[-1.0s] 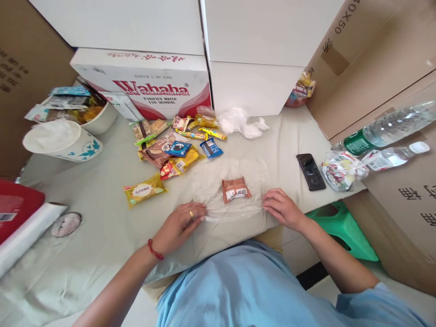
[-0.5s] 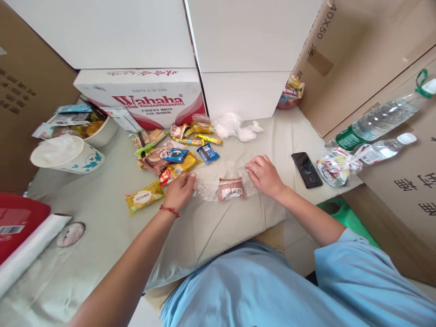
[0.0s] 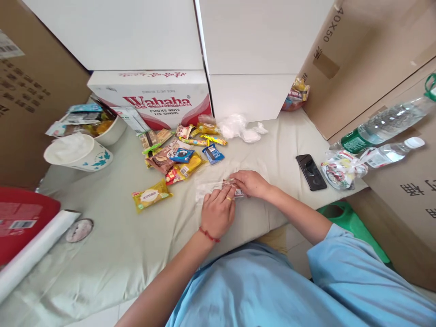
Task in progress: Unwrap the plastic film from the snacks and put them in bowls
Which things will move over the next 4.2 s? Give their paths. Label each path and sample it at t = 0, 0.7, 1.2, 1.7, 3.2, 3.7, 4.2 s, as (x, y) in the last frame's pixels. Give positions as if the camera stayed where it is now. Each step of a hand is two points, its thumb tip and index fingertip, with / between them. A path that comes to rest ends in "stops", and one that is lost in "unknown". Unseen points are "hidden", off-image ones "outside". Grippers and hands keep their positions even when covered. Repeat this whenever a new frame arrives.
brown snack packet: (234, 189) (228, 188) (229, 188) (230, 188) (261, 140) (265, 130) (268, 122)
clear plastic film sheet: (223, 190) (220, 187) (227, 186) (235, 186) (260, 140) (265, 130) (268, 123)
left hand: (231, 199)/(237, 190) (230, 195)/(234, 192) (192, 180)/(195, 178) (226, 188)/(226, 181) unknown
right hand: (235, 180)/(229, 180) (235, 190)/(225, 188) unknown

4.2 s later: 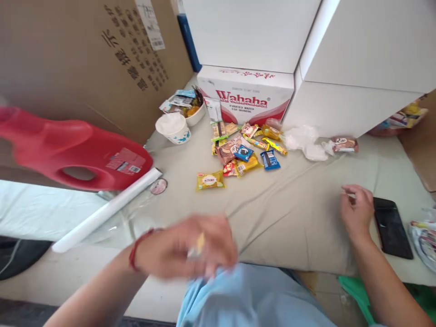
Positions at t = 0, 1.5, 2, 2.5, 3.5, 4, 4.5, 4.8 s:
paper bowl with teal pattern: (173, 129) (248, 222) (253, 217) (253, 228) hidden hidden hidden hidden
wad of white plastic film: (171, 124) (245, 220) (288, 176) (326, 137) stops
white square plastic bowl: (189, 111) (189, 111) (189, 111) (189, 111) (189, 111) (189, 111) (185, 111) (189, 132)
left hand: (212, 261)/(207, 260) (229, 230)/(238, 220) (246, 240)/(251, 240) (242, 249)/(249, 250) (246, 247)/(250, 235) (189, 174)/(192, 170) (197, 130)/(193, 118) (195, 147)/(196, 146)
right hand: (343, 193)/(341, 188) (251, 221)/(248, 220) unknown

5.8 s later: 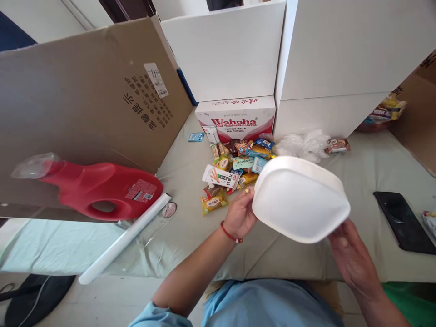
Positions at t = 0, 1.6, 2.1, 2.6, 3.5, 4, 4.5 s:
brown snack packet: (337, 144) (337, 144) (337, 144) (337, 144) (337, 144) (335, 144) (338, 180)
clear plastic film sheet: (335, 145) (335, 145) (335, 145) (335, 145) (335, 145) (334, 145) (338, 182)
white square plastic bowl: (300, 199) hidden hidden (331, 195) (338, 196) stops
white snack-stick packet: (212, 134) (212, 134) (212, 134) (212, 156) (217, 165) stops
light blue snack packet: (196, 137) (199, 135) (210, 155) stops
left hand: (253, 186)/(257, 185) (202, 139)/(202, 138) (228, 151)/(229, 149) (210, 150)/(212, 149) (285, 225)/(290, 231) (281, 223)/(284, 231) (281, 222)/(284, 230)

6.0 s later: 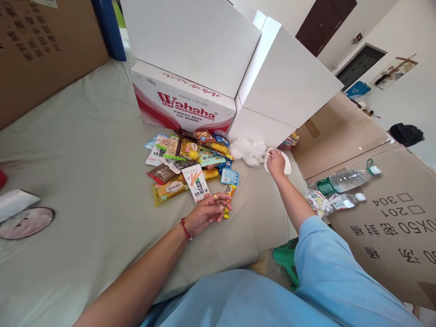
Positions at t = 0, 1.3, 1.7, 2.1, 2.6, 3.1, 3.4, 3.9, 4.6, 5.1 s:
clear plastic film sheet: hidden (226, 200) (234, 195) (243, 205) (240, 200) (232, 213) (230, 219) (239, 209) (234, 223) (229, 232)
left hand: (226, 208)/(231, 200) (230, 201)/(222, 204) (229, 203)/(222, 206) (225, 202)/(220, 202) (227, 199)/(226, 205) (241, 222)/(232, 225) (230, 221)/(222, 227) (205, 219)/(204, 219) (198, 263)/(220, 246) (219, 228)/(223, 214)
right hand: (270, 157)/(268, 153) (232, 204)/(228, 205) (246, 194)/(246, 196) (257, 197)/(256, 197) (257, 198)/(260, 198) (257, 209)/(254, 205) (255, 205)/(252, 208) (286, 211)/(283, 212) (271, 200)/(269, 198) (251, 203)/(248, 202)

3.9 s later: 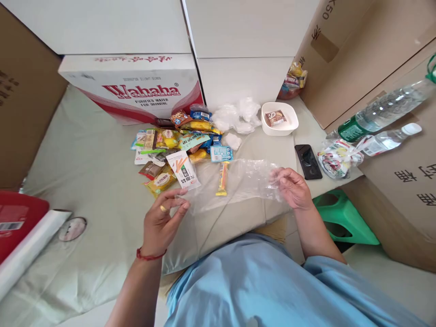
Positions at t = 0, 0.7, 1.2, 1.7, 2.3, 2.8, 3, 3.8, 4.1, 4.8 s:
clear plastic film sheet: (235, 184) (238, 197) (236, 206) (256, 213) (257, 204) (257, 204) (257, 204) (257, 204) (257, 204) (254, 182)
yellow-orange snack packet: (198, 156) (198, 156) (198, 156) (198, 156) (198, 156) (198, 156) (195, 155) (255, 186) (258, 182) (258, 182)
light blue snack packet: (221, 153) (221, 153) (221, 153) (221, 153) (221, 153) (218, 152) (222, 155) (238, 163) stops
left hand: (189, 205)/(188, 206) (198, 241)/(214, 225) (216, 207)/(219, 194) (214, 204)/(217, 200) (234, 220)/(231, 199) (238, 208)/(236, 189) (240, 211)/(234, 189) (228, 207)/(228, 189) (223, 237)/(237, 226) (229, 176)/(224, 180)
right hand: (281, 178)/(280, 179) (271, 167)/(270, 164) (248, 176)/(245, 175) (299, 212)/(295, 218) (268, 177)/(264, 172) (215, 162)/(210, 158) (198, 161)/(191, 151) (262, 189)/(254, 178) (288, 215)/(278, 199) (269, 169)/(266, 171)

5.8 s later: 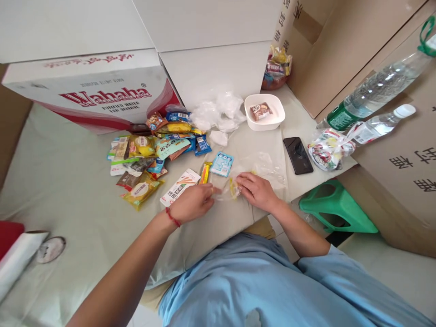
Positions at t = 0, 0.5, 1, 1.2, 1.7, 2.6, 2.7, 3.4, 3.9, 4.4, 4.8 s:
clear plastic film sheet: (251, 177) (250, 176) (247, 176) (249, 176) (255, 183) (247, 187) (247, 190) (243, 194) (250, 193) (260, 192) (263, 193)
yellow-orange snack packet: (240, 184) (239, 184) (244, 181) (244, 182) (248, 187) (246, 193) stops
long yellow snack bar: (205, 175) (202, 184) stops
left hand: (211, 198)/(222, 192) (228, 230)/(240, 223) (236, 198)/(239, 184) (236, 198)/(238, 185) (242, 196)/(243, 184) (237, 202)/(242, 201) (227, 204)/(236, 198) (215, 212)/(219, 203) (230, 206)/(230, 210) (238, 203)/(246, 199) (241, 204)/(250, 195)
right hand: (240, 187)/(232, 180) (239, 190)/(225, 187) (240, 162)/(237, 157) (238, 169)/(236, 158) (239, 175)/(244, 174) (250, 204)/(237, 201) (250, 208)/(237, 206) (251, 205)/(237, 206) (248, 206)/(237, 208) (263, 185)/(258, 167) (276, 198)/(273, 201)

